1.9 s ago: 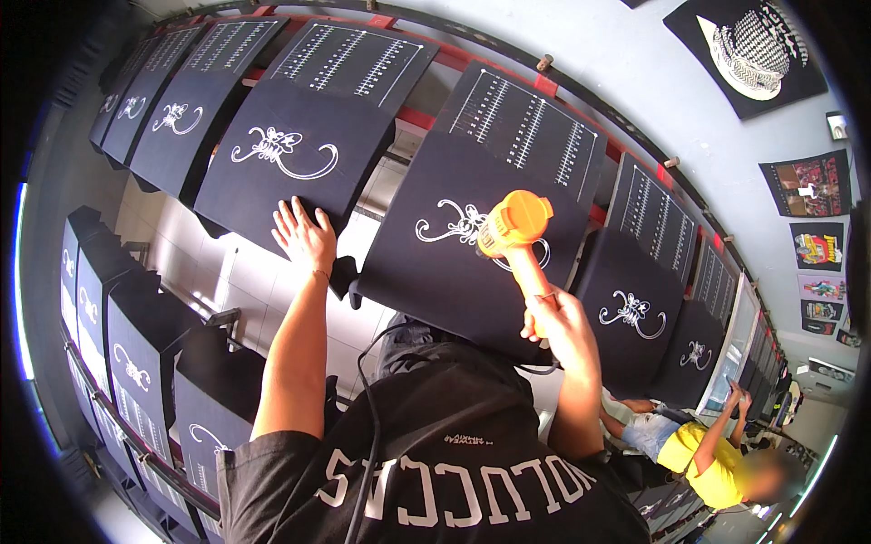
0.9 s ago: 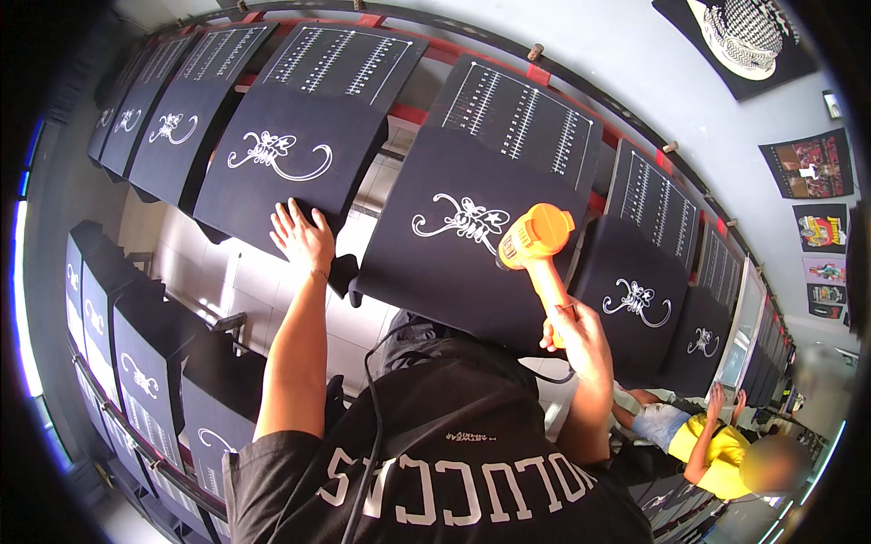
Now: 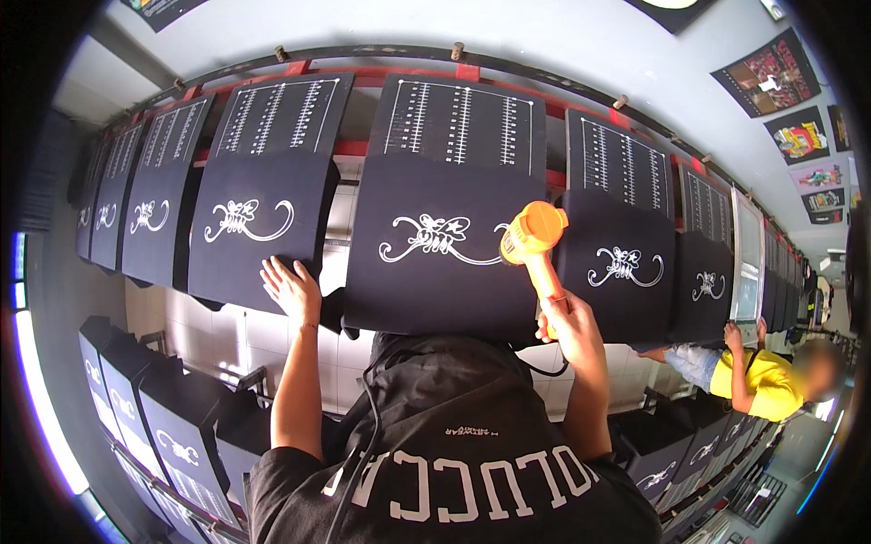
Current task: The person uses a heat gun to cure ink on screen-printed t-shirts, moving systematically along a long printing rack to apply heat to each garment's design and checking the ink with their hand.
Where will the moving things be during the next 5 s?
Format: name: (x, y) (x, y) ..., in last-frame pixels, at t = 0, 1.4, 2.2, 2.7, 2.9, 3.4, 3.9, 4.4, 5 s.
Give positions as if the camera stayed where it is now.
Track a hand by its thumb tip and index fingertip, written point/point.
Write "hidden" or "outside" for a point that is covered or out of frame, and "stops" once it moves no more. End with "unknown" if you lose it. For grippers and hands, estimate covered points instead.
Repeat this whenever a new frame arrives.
orange heat gun: (535, 242) (536, 214) (564, 234) (664, 267) (655, 265) (642, 265) (640, 263) (635, 268) (642, 276)
left hand: (296, 263)/(271, 257) (425, 266)/(414, 232) (414, 261)/(394, 233) (404, 267)/(371, 268) (425, 283)/(392, 284) (433, 285)/(400, 286) unknown
right hand: (544, 299)/(539, 304) (542, 266)/(535, 271) (573, 289)/(560, 290) (661, 313)/(657, 310) (661, 308)/(653, 311) (655, 306)/(642, 308) (654, 305)/(642, 306) (650, 309)/(642, 311) (655, 317)/(648, 318)

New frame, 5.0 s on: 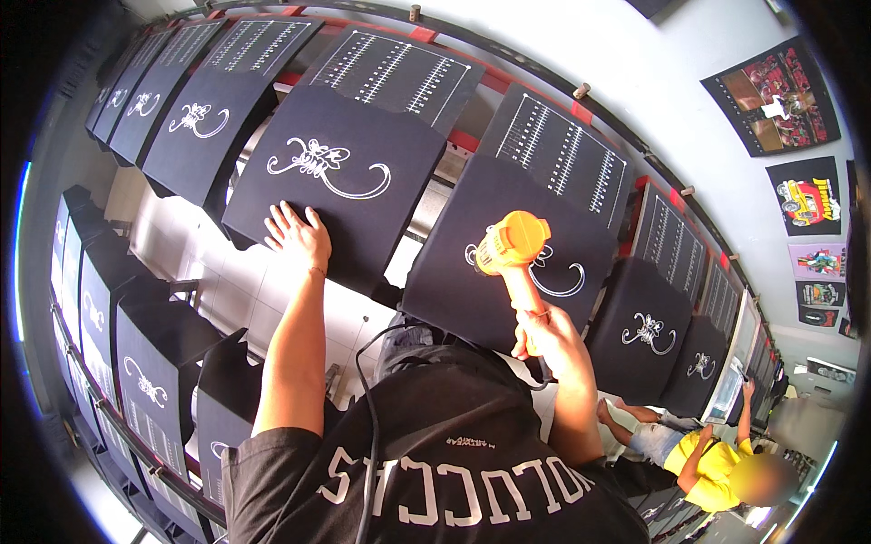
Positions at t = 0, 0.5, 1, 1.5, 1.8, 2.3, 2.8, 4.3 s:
orange heat gun: (514, 253) (550, 243) (551, 236) (546, 220) (530, 215) (565, 228) (557, 229) (565, 257)
right hand: (519, 313)/(516, 316) (545, 297)/(540, 305) (543, 289)/(536, 298) (537, 269)/(530, 279) (522, 271)/(516, 276) (551, 278)/(544, 285) (548, 280)/(540, 286) (560, 313)/(553, 316)

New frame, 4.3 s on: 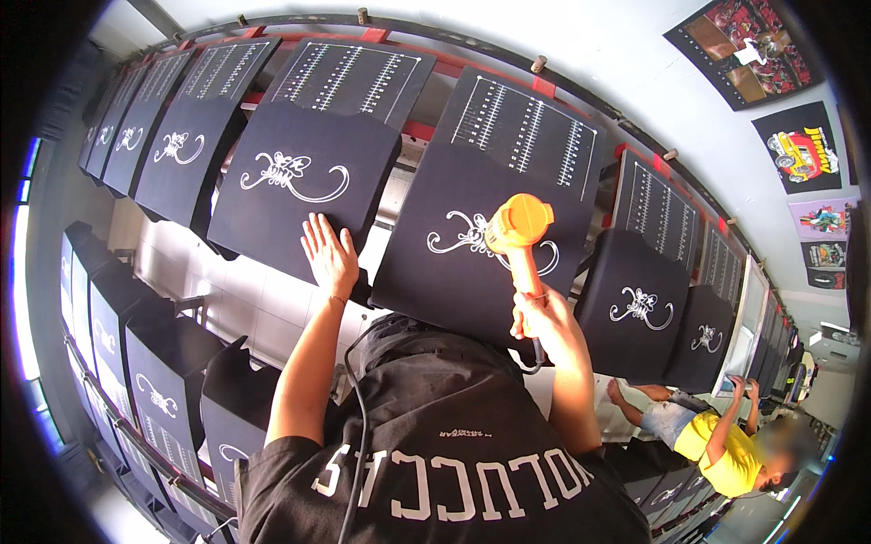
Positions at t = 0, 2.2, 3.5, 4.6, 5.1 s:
orange heat gun: (519, 234) (550, 225) (534, 248) (567, 268) (596, 274)
right hand: (518, 293)/(514, 297) (556, 273)/(548, 279) (542, 305)/(536, 310) (568, 321)/(561, 326) (580, 322)/(570, 328)

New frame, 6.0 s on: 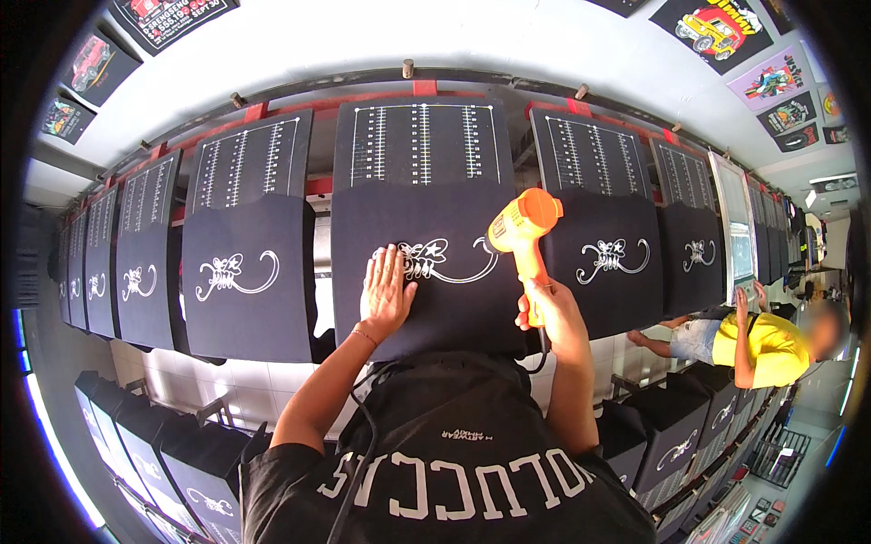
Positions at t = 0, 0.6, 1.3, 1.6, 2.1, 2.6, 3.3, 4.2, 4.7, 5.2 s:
orange heat gun: (525, 231) (506, 231) (613, 254) (655, 263) (632, 260) (628, 263) (625, 267) (643, 249) (645, 244) (633, 236)
left hand: (413, 285)/(397, 252) (403, 309)/(386, 278) (457, 284)/(435, 256) (496, 245)/(475, 220) (448, 308)/(419, 301) (440, 305)/(409, 303) unknown
right hand: (529, 280)/(521, 288) (512, 283)/(509, 295) (618, 303)/(609, 307) (658, 309)/(646, 307) (647, 303)/(636, 305) (648, 299)/(637, 300) (643, 305)/(636, 308) (656, 287)/(650, 292) (654, 282)/(647, 290) (644, 277)/(635, 281)

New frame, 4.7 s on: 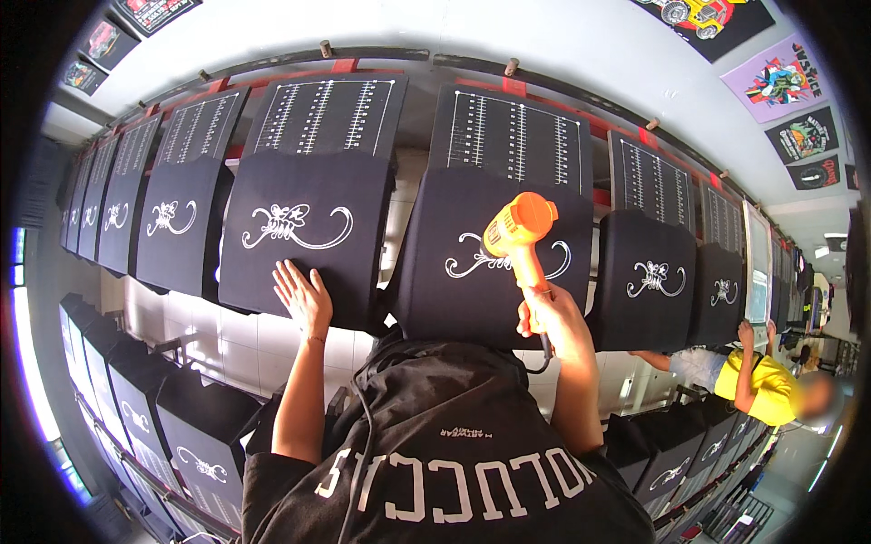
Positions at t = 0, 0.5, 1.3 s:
orange heat gun: (521, 234) (501, 219) (527, 222)
left hand: (311, 272)/(285, 261) (333, 257)/(306, 241) (331, 256)/(306, 241)
right hand: (525, 287)/(520, 297) (505, 275)/(500, 281) (532, 271)/(526, 281)

